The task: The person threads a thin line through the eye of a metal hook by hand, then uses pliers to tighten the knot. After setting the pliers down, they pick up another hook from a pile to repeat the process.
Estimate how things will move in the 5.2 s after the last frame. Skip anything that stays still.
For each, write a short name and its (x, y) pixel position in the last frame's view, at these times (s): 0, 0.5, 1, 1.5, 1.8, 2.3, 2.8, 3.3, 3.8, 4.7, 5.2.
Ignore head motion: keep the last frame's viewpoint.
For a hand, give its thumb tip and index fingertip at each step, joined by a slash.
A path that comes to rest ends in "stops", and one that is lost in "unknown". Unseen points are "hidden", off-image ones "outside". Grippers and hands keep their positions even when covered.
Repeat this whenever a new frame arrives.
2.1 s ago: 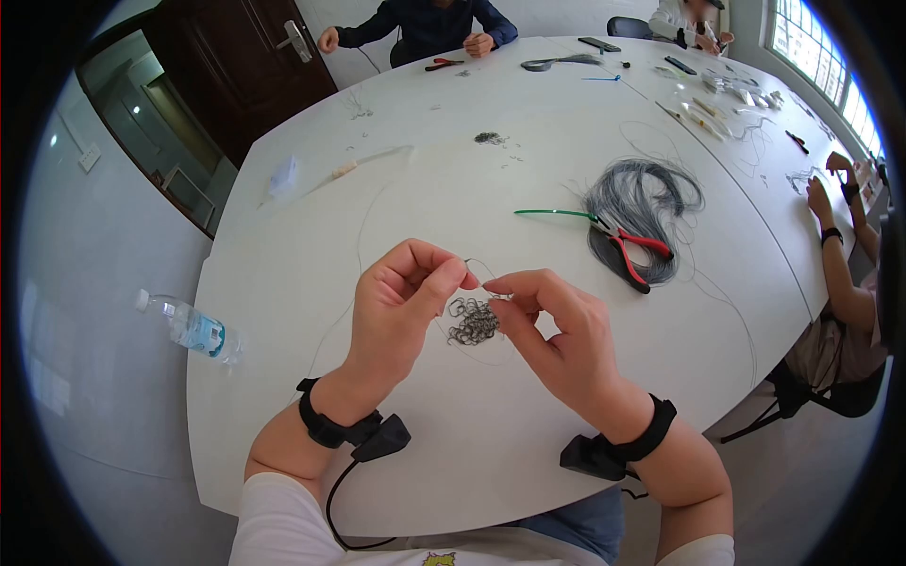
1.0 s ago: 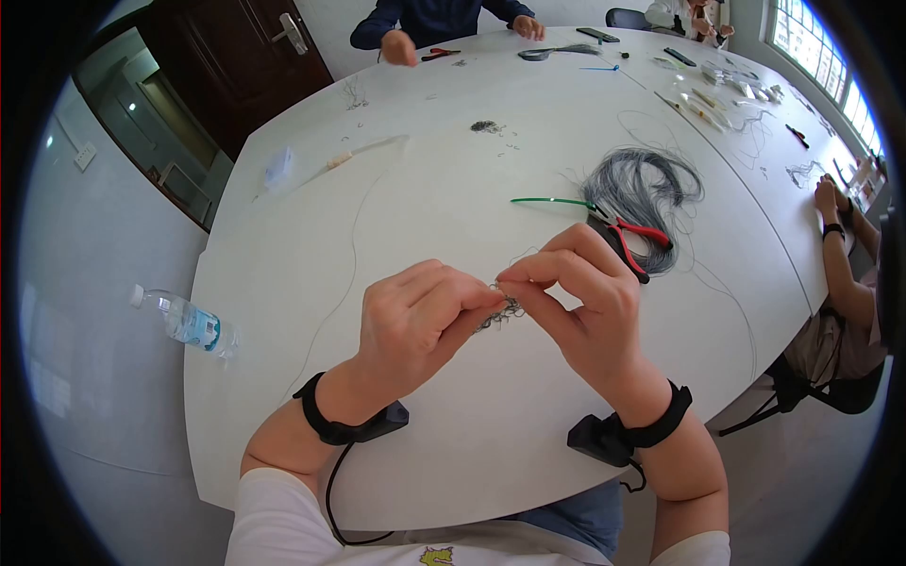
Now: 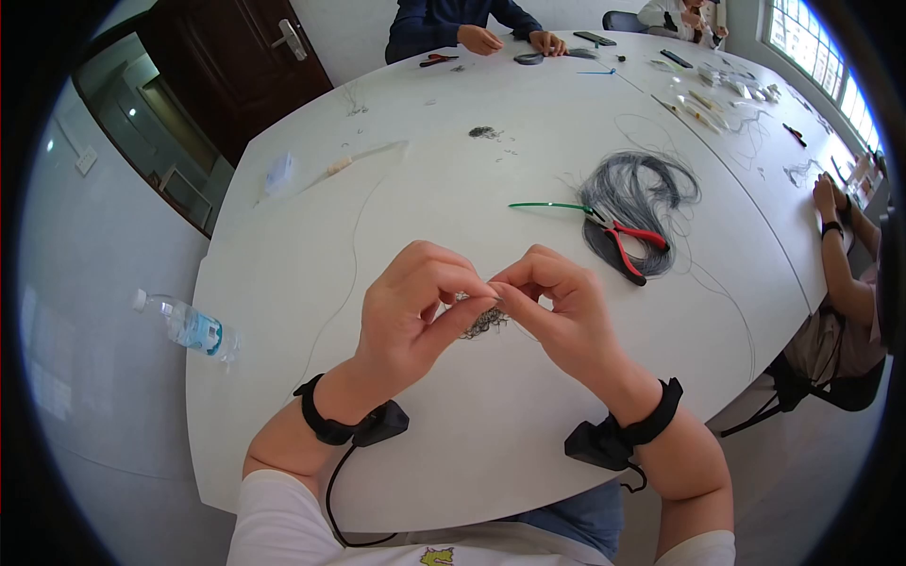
small metal fishing hook: (494, 291) (454, 300) (464, 324) stops
thin gray fishing line: (494, 287) (439, 323) (455, 274) stops
left hand: (486, 300)/(481, 299) (435, 306)/(432, 304) (451, 328)/(450, 323) (452, 329)/(452, 323) (452, 328)/(451, 324) stops
right hand: (494, 293)/(493, 294) (480, 331)/(469, 312) (471, 330)/(471, 340) (473, 324)/(472, 337) stops

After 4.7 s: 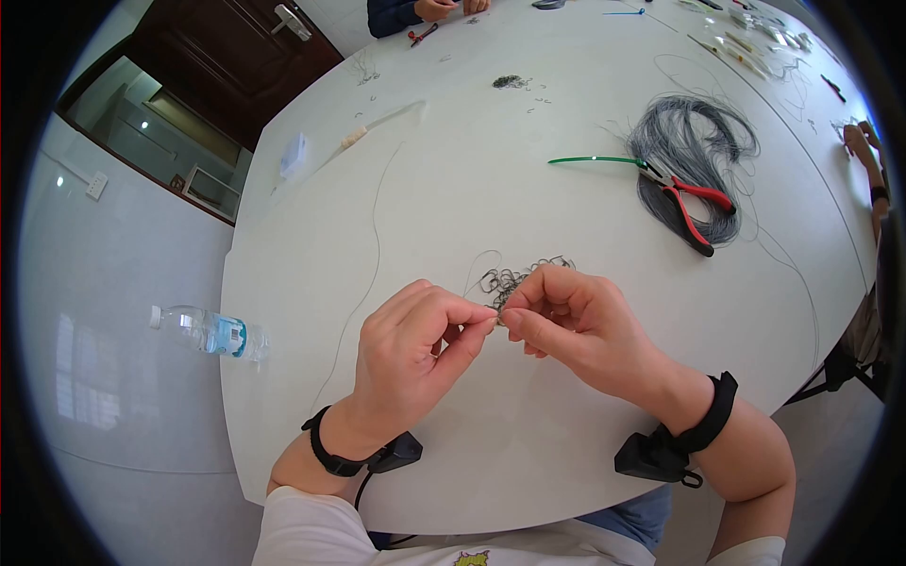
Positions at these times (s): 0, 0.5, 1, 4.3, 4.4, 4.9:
small metal fishing hook: (498, 317) (499, 318) (497, 318) (500, 319) (501, 319) (500, 338)
thin gray fishing line: (481, 255) (481, 254) (480, 254) (480, 255) (480, 255) (463, 291)
left hand: (482, 320)/(478, 323) (481, 320)/(478, 322) (481, 320)/(478, 322) (474, 320)/(478, 324) (482, 326)/(479, 325) (466, 350)/(483, 339)

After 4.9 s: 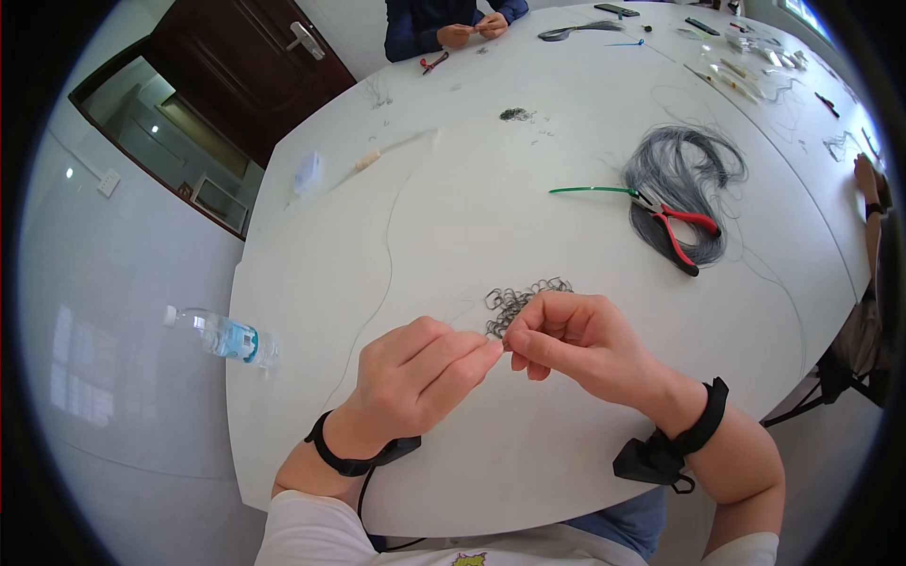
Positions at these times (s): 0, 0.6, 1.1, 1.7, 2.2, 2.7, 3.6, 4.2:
small metal fishing hook: (504, 344) (496, 333) (506, 271) (527, 257) (533, 292) (562, 326) (430, 230) (319, 194)
thin gray fishing line: (473, 303) (471, 308) (527, 276) (544, 267) (533, 304) (579, 331) (491, 268) (441, 273)
left hand: (473, 355)/(489, 344) (481, 341)/(476, 337) (491, 278)/(498, 281) (510, 267)/(507, 266) (513, 289)/(520, 288) (542, 326)/(541, 327) (419, 236)/(439, 241) (300, 209)/(327, 191)
right hand: (515, 335)/(515, 351) (527, 328)/(504, 310) (524, 318)/(520, 305) (547, 305)/(559, 306) (545, 325)/(562, 323) (564, 280)/(574, 277) (535, 305)/(547, 301) (532, 322)/(541, 312)

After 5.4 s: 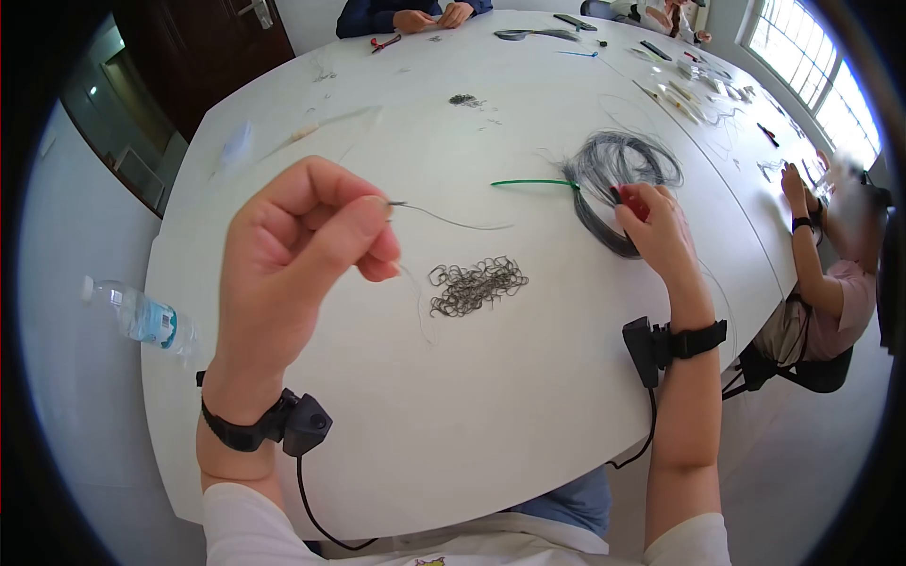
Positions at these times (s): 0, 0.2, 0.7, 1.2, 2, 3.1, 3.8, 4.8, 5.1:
red and black pliers: (623, 202) (609, 243) (594, 246) (640, 165) (510, 279) (520, 253) (522, 251) (536, 239) (595, 204)
small metal fishing hook: (394, 205) (434, 224) (419, 222) (414, 227) (439, 249) (448, 229) (451, 230) (445, 223) (423, 203)
thin gray fishing line: (439, 219) (465, 234) (430, 304) (436, 306) (462, 332) (443, 337) (444, 337) (445, 329) (484, 180)
left hand: (364, 197)/(369, 211) (410, 216)/(405, 232) (399, 214)/(395, 230) (396, 223)/(396, 230) (426, 241)/(422, 255) (435, 227)/(435, 239) (436, 229)/(436, 241) (429, 222)/(434, 235) (406, 202)/(414, 217)
right hand: (624, 210)/(625, 197) (641, 189)/(636, 181) (604, 262)/(612, 236) (639, 179)/(633, 165) (515, 262)/(470, 258) (513, 269)/(520, 239) (507, 268)/(521, 240) (513, 258)/(533, 232) (569, 213)/(588, 192)

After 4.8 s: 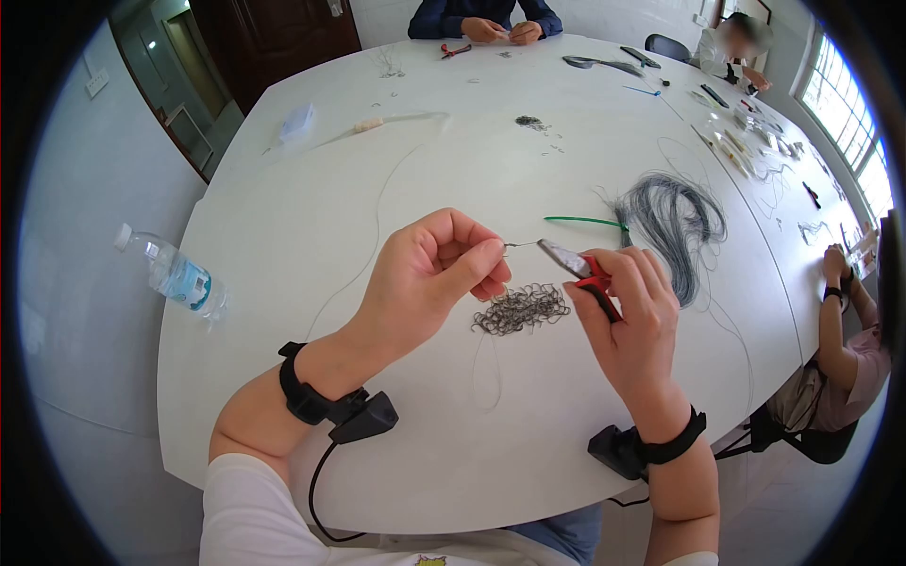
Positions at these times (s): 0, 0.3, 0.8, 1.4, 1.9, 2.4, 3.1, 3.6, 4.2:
red and black pliers: (589, 275) (648, 250) (765, 234) (778, 255) (672, 244) (627, 269) stops
small metal fishing hook: (508, 246) (490, 223) (460, 196) (454, 194) (457, 193) (504, 237) (533, 281) (538, 290) (539, 294)
thin gray fishing line: (490, 347) (551, 210) (605, 178) (608, 188) (506, 267) (541, 271) (561, 285) (566, 262) (564, 262)
left hand: (494, 242)/(495, 255) (475, 219)/(479, 234) (448, 194)/(454, 208) (442, 190)/(447, 204) (441, 189)/(452, 207) (484, 240)/(493, 247) (516, 280)/(530, 286) (525, 295)/(525, 298) (523, 302)/(520, 300)
right hand: (564, 290)/(587, 268) (622, 254)/(644, 238) (773, 216)/(752, 206) (791, 235)/(774, 224) (657, 234)/(660, 221) (601, 251)/(610, 243) (557, 297)/(564, 280) (546, 305)/(555, 298) (552, 306)/(558, 302)

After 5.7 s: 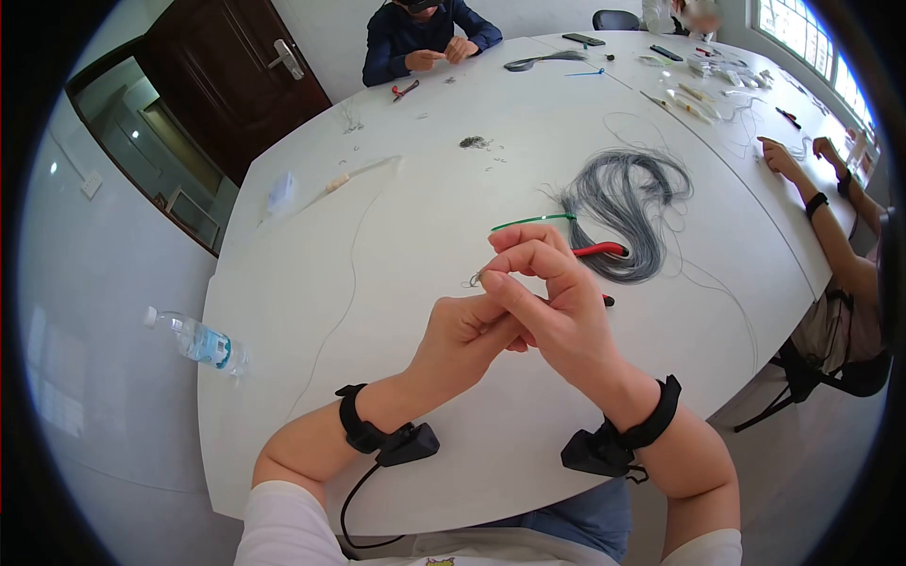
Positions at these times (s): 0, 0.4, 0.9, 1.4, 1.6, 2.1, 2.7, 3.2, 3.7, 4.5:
left hand: (523, 311)/(532, 322) (522, 323)/(522, 330) (518, 347)/(524, 342) (517, 346)/(521, 340) (525, 341)/(523, 340) (456, 291)/(466, 279) (459, 293)/(456, 292) (459, 294)/(453, 293) (454, 291)/(446, 292) (458, 295)/(451, 298)
right hand: (493, 281)/(489, 280) (487, 284)/(489, 281) (487, 290)/(489, 288) (483, 295)/(485, 291) (483, 298)/(483, 295) (487, 290)/(485, 286) (483, 295)/(485, 293) stops

